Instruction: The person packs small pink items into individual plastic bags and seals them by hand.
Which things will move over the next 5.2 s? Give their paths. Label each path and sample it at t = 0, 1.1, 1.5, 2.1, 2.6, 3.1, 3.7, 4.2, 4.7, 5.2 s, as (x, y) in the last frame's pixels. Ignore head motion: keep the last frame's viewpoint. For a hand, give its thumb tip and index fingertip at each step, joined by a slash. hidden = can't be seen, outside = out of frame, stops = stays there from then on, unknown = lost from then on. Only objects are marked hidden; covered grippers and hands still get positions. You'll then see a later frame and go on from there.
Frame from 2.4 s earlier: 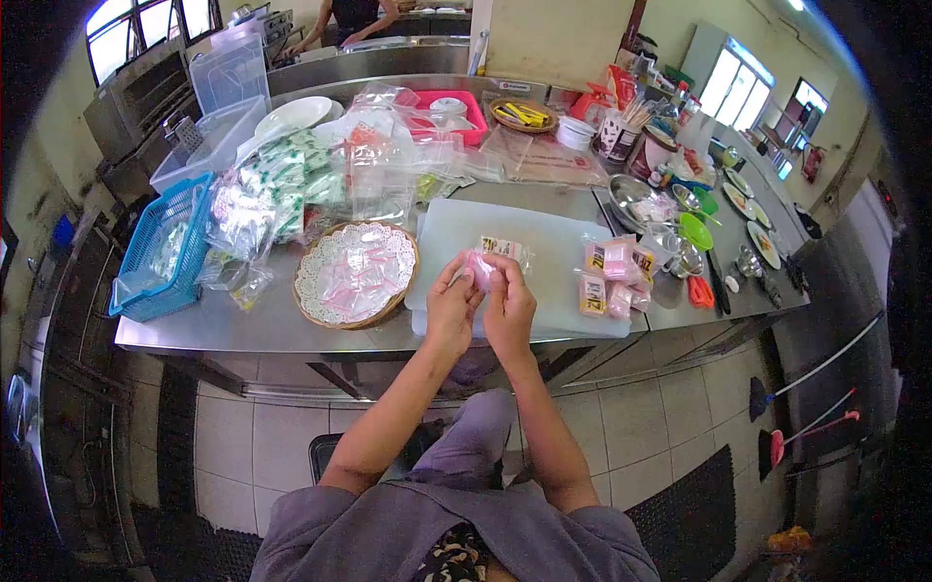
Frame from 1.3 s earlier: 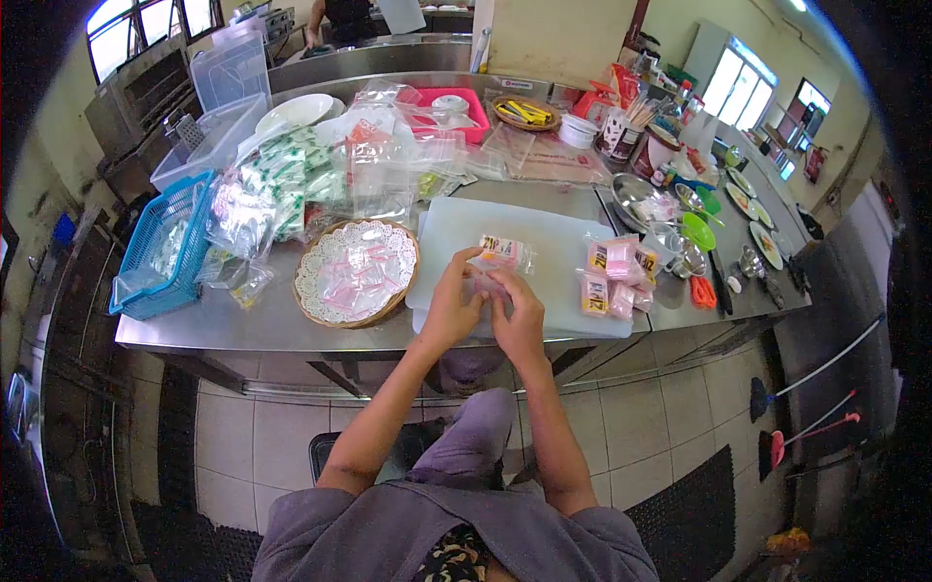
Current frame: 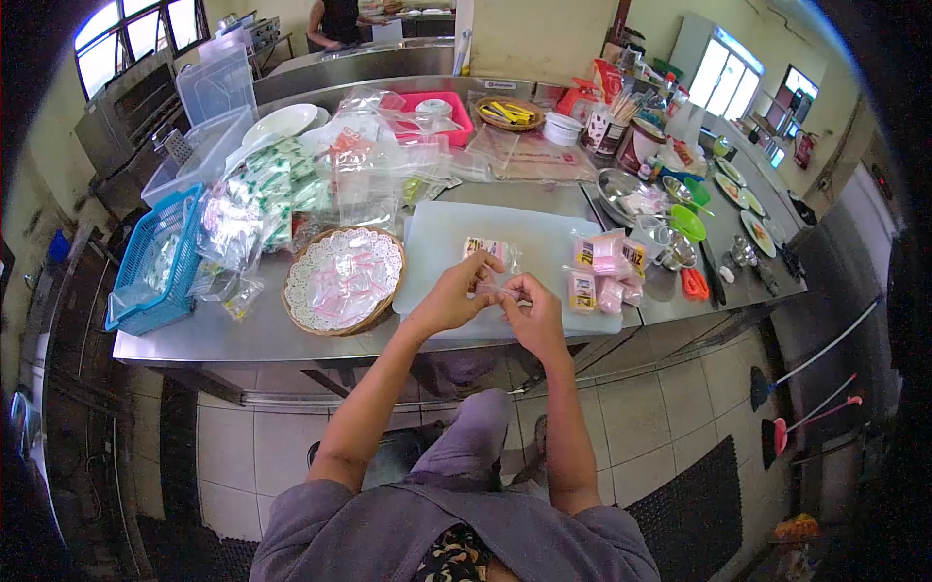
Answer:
labeled plastic bag with pink contents: (489, 250) (506, 266) (501, 271) (497, 274) (495, 275) (499, 280) (483, 274) stops
small wrapped pink packet: (497, 294) (543, 278) (528, 277) stops
left hand: (496, 301)/(496, 271) (516, 293)/(518, 245) (514, 297)/(510, 253) (512, 296)/(504, 256) (510, 300)/(505, 258) (514, 307)/(512, 261) (496, 289)/(483, 242) (500, 280)/(487, 251) stops
right hand: (504, 295)/(507, 292) (548, 280)/(552, 280) (533, 276)/(535, 275) (523, 279)/(523, 266) (513, 274)/(523, 264) (513, 282)/(525, 261) (508, 281)/(512, 268) (519, 277)/(525, 258) (521, 282)/(521, 275) (517, 279)/(513, 275)

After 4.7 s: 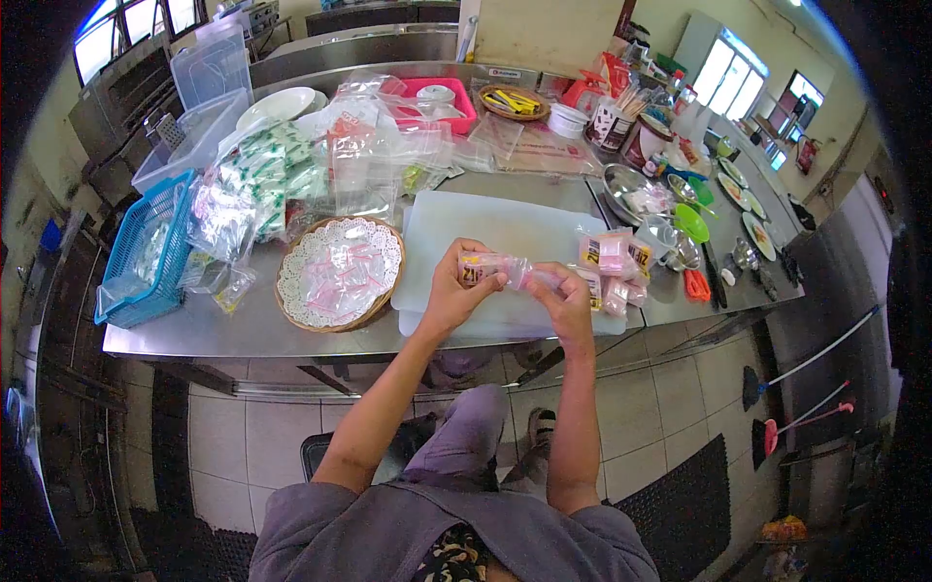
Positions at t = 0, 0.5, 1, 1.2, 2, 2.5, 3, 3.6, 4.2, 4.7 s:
labeled plastic bag with pink contents: (485, 269) (485, 269) (478, 264) (472, 256) (461, 255) (462, 259) (463, 260) (467, 262) stops
small wrapped pink packet: (534, 276) (533, 277) (534, 271) (542, 265) (526, 278) (523, 277) (522, 277) (527, 261) (512, 269) (508, 269)
left hand: (505, 276)/(489, 255) (501, 274)/(489, 250) (496, 269)/(482, 246) (490, 259)/(469, 238) (478, 256)/(456, 240) (478, 259)/(456, 244) (479, 261)/(457, 244) (484, 270)/(469, 243) stops
right hand: (527, 282)/(528, 274) (524, 278)/(519, 274) (524, 273)/(523, 263) (535, 265)/(540, 257) (525, 288)/(535, 257) (528, 289)/(534, 260) (529, 289)/(535, 269) (530, 266)/(537, 265) (513, 275)/(515, 271) (514, 266)/(513, 264)

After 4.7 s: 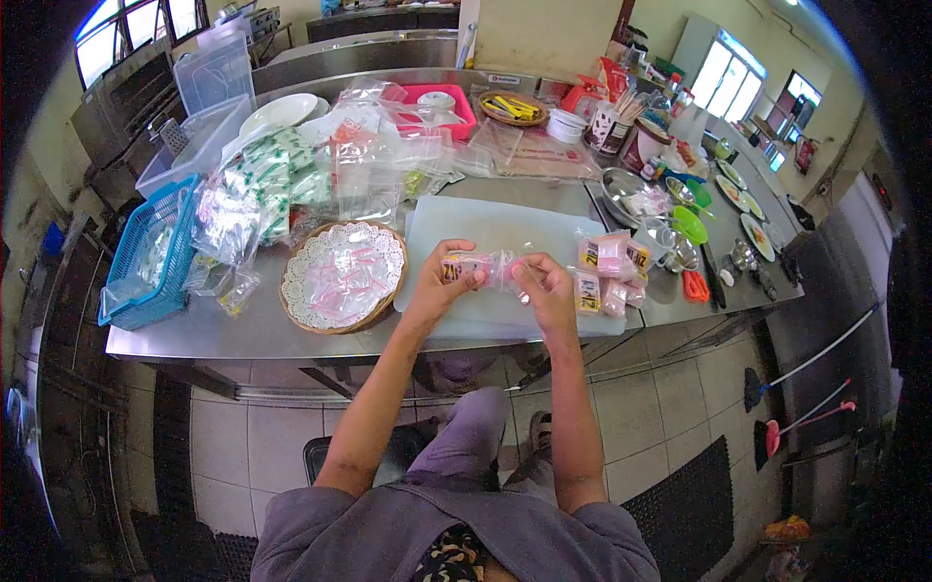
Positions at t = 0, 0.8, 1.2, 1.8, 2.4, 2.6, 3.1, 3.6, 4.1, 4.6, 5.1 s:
small wrapped pink packet: (508, 271) (503, 272) (504, 273) (502, 274) (499, 278) (497, 279) (491, 276) (481, 276) stops
left hand: (483, 274)/(473, 249) (484, 273)/(471, 261) (484, 273)/(471, 261) (484, 277)/(472, 260) (496, 293)/(474, 252) (495, 295)/(474, 253) (489, 285)/(467, 243) stops
right hand: (514, 267)/(513, 266) (519, 268)/(514, 266) (508, 271)/(512, 267) (502, 278)/(503, 273) (497, 288)/(506, 278) (496, 291)/(512, 273) (498, 284)/(500, 275) (499, 282)/(516, 268) (507, 281)/(507, 274) (503, 280)/(505, 272) (500, 279)/(498, 271)

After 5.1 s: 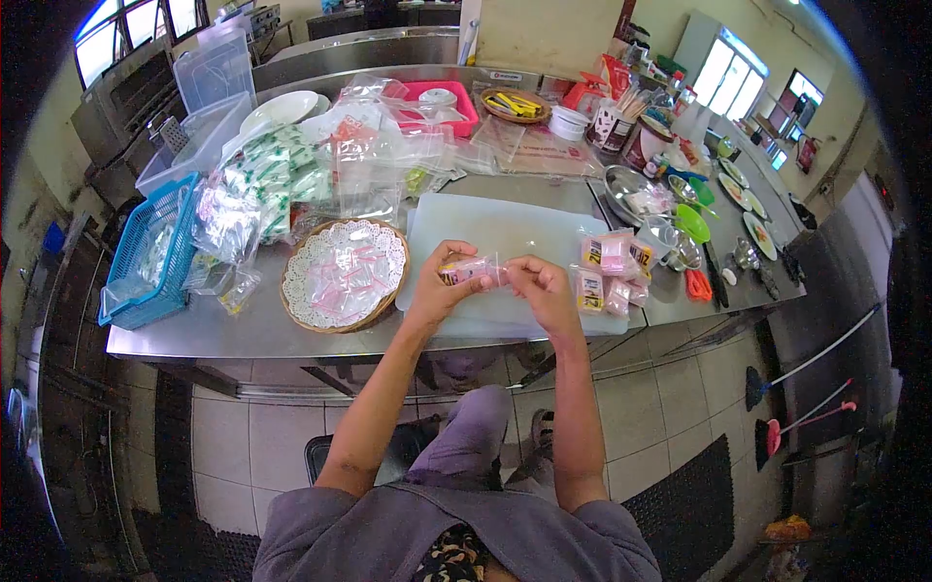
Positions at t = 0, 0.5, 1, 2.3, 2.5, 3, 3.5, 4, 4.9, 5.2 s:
labeled plastic bag with pink contents: (470, 271) (471, 270) (468, 272) (484, 276) (483, 278) (482, 278) (478, 281) (472, 283) (478, 282) (501, 284)
left hand: (490, 282)/(474, 253) (491, 287)/(470, 246) (490, 288)/(471, 248) (482, 275)/(480, 264) (477, 271)/(478, 263) (473, 267)/(472, 262) (472, 264)/(469, 259) (469, 266)/(469, 262) (478, 269)/(476, 267) (508, 272)/(507, 269)
right hand: (503, 277)/(501, 270) (497, 279)/(498, 272) (494, 280)/(496, 272) (502, 263)/(512, 250) (501, 275)/(507, 268) (502, 271)/(512, 271) (493, 269)/(498, 264) (483, 274)/(488, 267) (500, 274)/(508, 270) (524, 275)/(530, 270)

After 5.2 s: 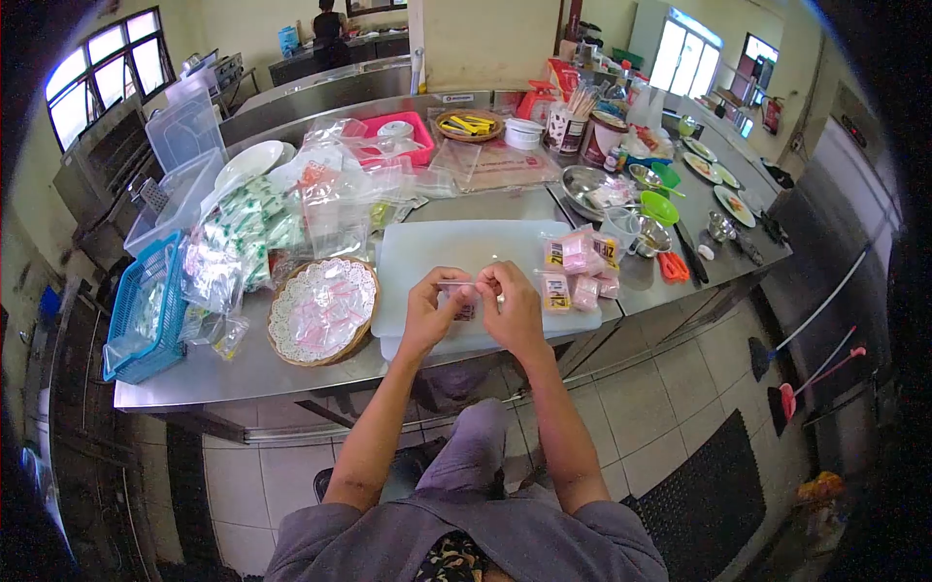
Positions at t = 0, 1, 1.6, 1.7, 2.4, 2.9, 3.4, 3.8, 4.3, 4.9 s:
labeled plastic bag with pink contents: (462, 298) (572, 263) (565, 268) stops
empty clear bag with yellow label: (230, 338) (230, 338) (230, 338) (230, 338) (232, 331) (262, 306) (435, 295) (436, 294) (432, 289) (425, 298)
left hand: (466, 286)/(466, 283) (469, 272)/(460, 261) (382, 293)/(371, 283) (356, 296)/(346, 287) (240, 344)/(223, 332) (270, 319)/(265, 310) (438, 315)/(431, 301) (460, 319)/(436, 279) (451, 312)/(443, 274) (440, 317)/(438, 280)
right hand: (481, 286)/(486, 281) (571, 264)/(587, 255) (437, 282)/(442, 267) (400, 295)/(403, 279) (334, 326)/(331, 312) (463, 273)/(470, 262) (489, 295)/(507, 283) (466, 298)/(474, 289) (455, 301)/(455, 292) (438, 301)/(444, 297)

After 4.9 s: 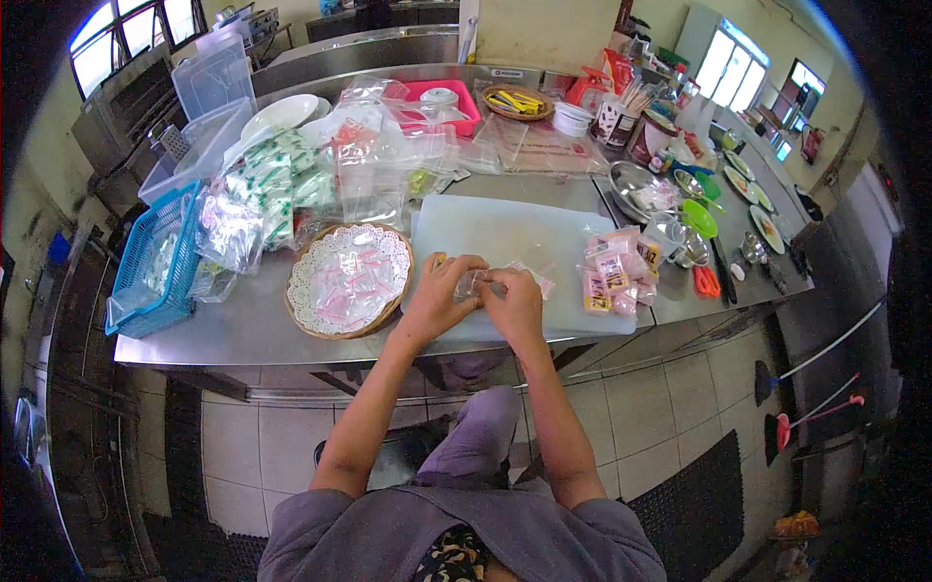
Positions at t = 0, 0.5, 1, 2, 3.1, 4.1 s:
small wrapped pink packet: (537, 282) (524, 278) (520, 279) (517, 270) (460, 275) (399, 305)
left hand: (478, 302)/(481, 263) (491, 295)/(481, 258) (494, 296)/(483, 260) (492, 297)/(485, 262) (453, 264)/(473, 262) (368, 261)/(420, 272)
right hand: (478, 285)/(484, 281) (538, 280)/(550, 273) (514, 288)/(544, 272) (518, 286)/(519, 261) (468, 275)/(482, 255) (442, 265)/(442, 257)

